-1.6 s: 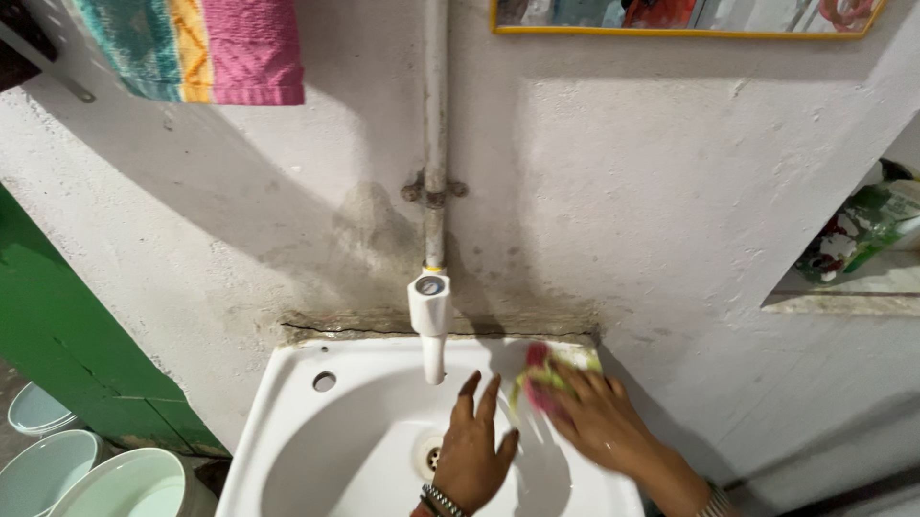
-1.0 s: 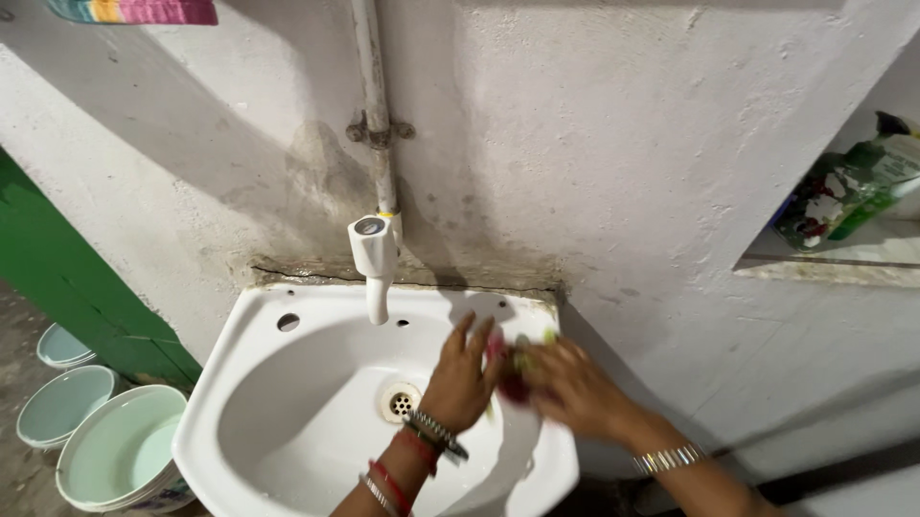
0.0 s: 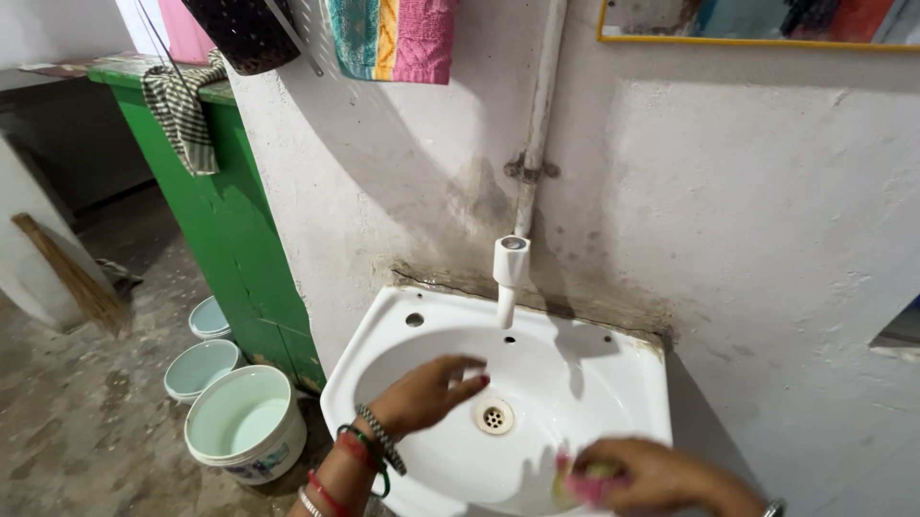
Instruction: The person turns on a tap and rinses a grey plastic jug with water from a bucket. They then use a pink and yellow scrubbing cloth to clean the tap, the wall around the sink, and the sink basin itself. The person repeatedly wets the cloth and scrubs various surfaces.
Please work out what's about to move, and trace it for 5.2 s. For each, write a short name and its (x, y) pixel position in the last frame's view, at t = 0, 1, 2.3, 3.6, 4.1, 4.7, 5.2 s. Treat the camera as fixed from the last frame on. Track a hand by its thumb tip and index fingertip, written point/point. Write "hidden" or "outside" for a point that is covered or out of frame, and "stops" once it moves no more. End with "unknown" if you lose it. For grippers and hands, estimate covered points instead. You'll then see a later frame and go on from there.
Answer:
pink and yellow scrubbing cloth: (585, 481) (481, 260) (534, 266) (504, 269) (501, 262) (495, 288) (499, 282)
left hand: (485, 375)/(479, 364) (420, 228)/(483, 243) (462, 235)/(507, 241) (507, 276)/(489, 257) (482, 243)/(498, 242) (475, 276)/(480, 264) (481, 268)/(493, 271)
right hand: (588, 502)/(569, 465) (474, 237)/(492, 234) (548, 251)/(537, 241) (532, 325)/(547, 273) (578, 337)/(580, 321) (561, 372)/(551, 366) (561, 385)/(553, 382)

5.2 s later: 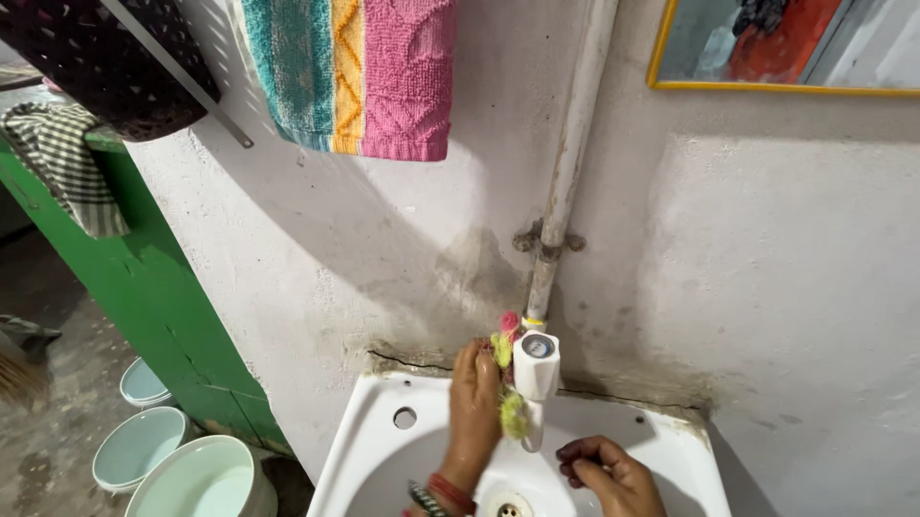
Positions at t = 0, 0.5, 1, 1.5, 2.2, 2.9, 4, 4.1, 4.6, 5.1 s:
pink and yellow scrubbing cloth: (510, 373) (551, 359) (573, 350) (583, 378) (524, 357) (550, 350) (519, 368) (507, 344) (559, 360) (558, 389)
left hand: (487, 359)/(499, 355) (501, 321)/(511, 289) (547, 387)/(520, 322) (545, 386)/(532, 330) (527, 387)/(526, 367) (523, 396)/(521, 360) (413, 387)/(482, 372) (410, 397)/(473, 380) (501, 352)/(516, 318) (529, 356)/(531, 317)
right hand: (584, 466)/(574, 460) (526, 397)/(549, 303) (575, 360)/(600, 312) (616, 371)/(611, 338) (503, 369)/(496, 329) (540, 295)/(520, 288) (475, 398)/(472, 360) (468, 378)/(466, 342) (576, 372)/(575, 334) (583, 374)/(553, 358)

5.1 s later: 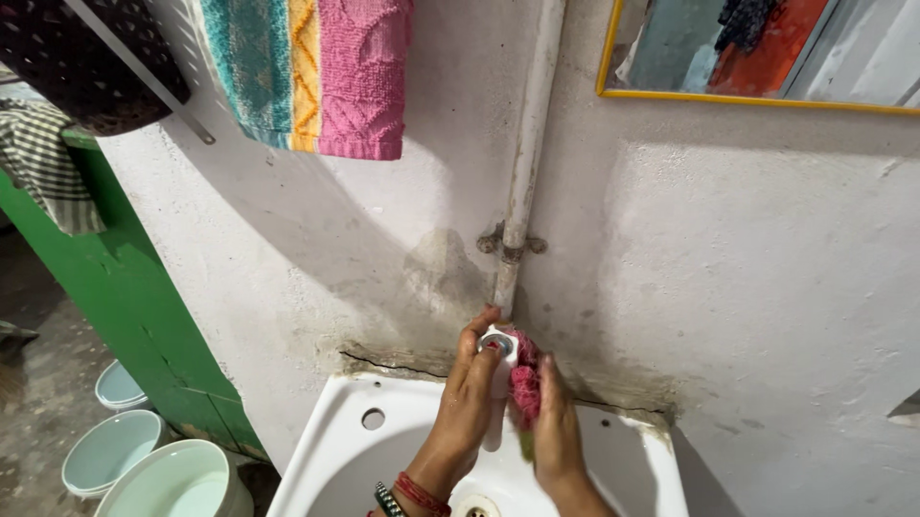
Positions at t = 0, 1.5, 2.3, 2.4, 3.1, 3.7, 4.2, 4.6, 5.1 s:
pink and yellow scrubbing cloth: (525, 385) (528, 377) (495, 408) (495, 427) (477, 386) (475, 314) (482, 371) (485, 374) (458, 353)
left hand: (490, 349)/(496, 312) (489, 341)/(504, 335) (445, 427)/(427, 394) (479, 451)/(455, 416) (477, 387)/(459, 361) (452, 331)/(469, 309) (487, 390)/(459, 357) (489, 391)/(455, 359) (467, 370)/(460, 336)
right hand: (549, 370)/(523, 355) (547, 373)/(528, 359) (480, 444)/(495, 391) (475, 468)/(487, 416) (615, 474)/(619, 454) (580, 477)/(573, 460) (575, 336)/(540, 309) (580, 335)/(524, 320) (458, 327)/(450, 298)

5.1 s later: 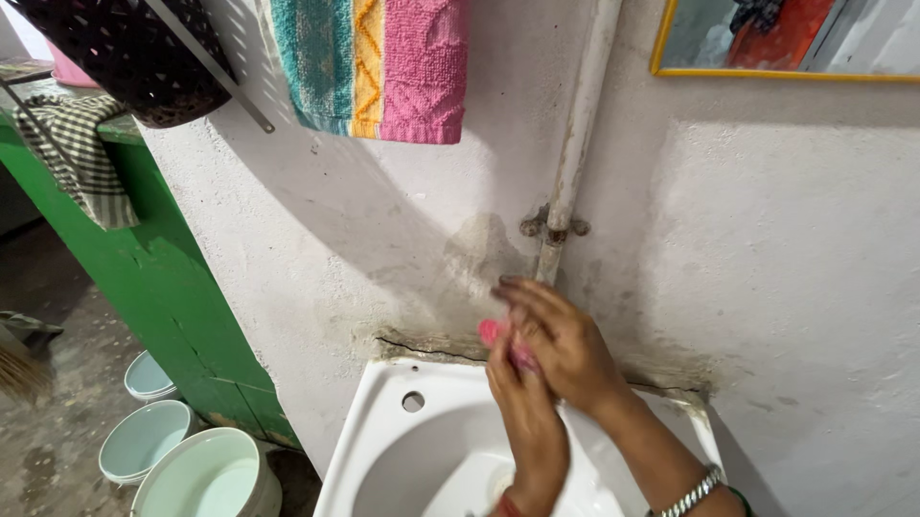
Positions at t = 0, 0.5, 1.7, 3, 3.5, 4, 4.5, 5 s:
pink and yellow scrubbing cloth: (506, 343) (514, 318) (574, 338) (578, 342) (565, 320) (580, 337) (571, 336) (578, 350)
left hand: (517, 360)/(505, 326) (501, 323)/(512, 309) (565, 383)/(566, 354) (608, 386)/(592, 377) (547, 335)/(540, 312) (546, 334)/(553, 309) (541, 333)/(550, 310) (537, 333)/(553, 316)
right hand: (512, 316)/(500, 289) (565, 304)/(553, 283) (615, 343)/(588, 324) (621, 407)/(596, 343) (599, 343)/(577, 309) (607, 347)/(576, 323) (604, 332)/(565, 319) (598, 360)/(576, 340)

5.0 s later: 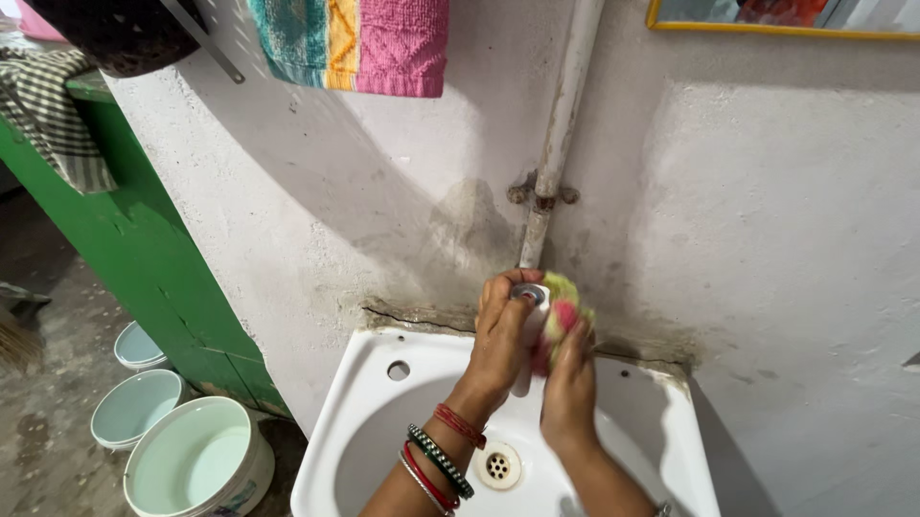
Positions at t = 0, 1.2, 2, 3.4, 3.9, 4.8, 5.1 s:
pink and yellow scrubbing cloth: (562, 319) (566, 303) (533, 248) (530, 270) (585, 316) (408, 333) (431, 338)
left hand: (521, 299)/(537, 284) (510, 336)/(501, 296) (544, 329)/(487, 290) (531, 332)/(489, 287) (527, 331)/(494, 290) (417, 388)/(404, 357) (396, 392)/(403, 337)
right hand: (581, 328)/(561, 310) (586, 321)/(572, 296) (525, 306)/(506, 276) (529, 314)/(522, 277) (594, 343)/(598, 312) (412, 383)/(408, 344) (415, 381)/(413, 339)

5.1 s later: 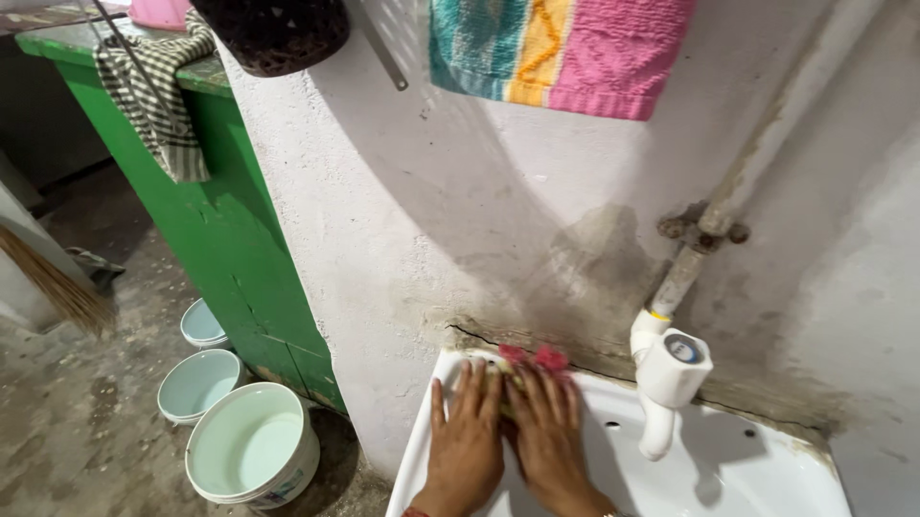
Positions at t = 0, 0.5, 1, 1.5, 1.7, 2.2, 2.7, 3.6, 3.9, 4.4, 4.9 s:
pink and yellow scrubbing cloth: (523, 371) (541, 370) (492, 356) (458, 384) (468, 382) (473, 364) (462, 364) (555, 358) (607, 372) (749, 423) outside
left hand: (481, 428)/(490, 366) (526, 422)/(536, 368) (484, 409)/(499, 349) (427, 445)/(442, 384) (432, 444)/(439, 381) (456, 411)/(463, 358) (442, 410)/(441, 353) (532, 400)/(535, 352) (590, 405)/(596, 382) (720, 468)/(726, 434) outside
right hand: (504, 419)/(504, 371) (529, 428)/(532, 376) (496, 424)/(495, 392) (466, 434)/(460, 404) (455, 444)/(450, 409) (477, 414)/(472, 379) (452, 409)/(448, 372) (561, 406)/(556, 376) (624, 416)/(620, 386) (755, 481)/(746, 437) outside

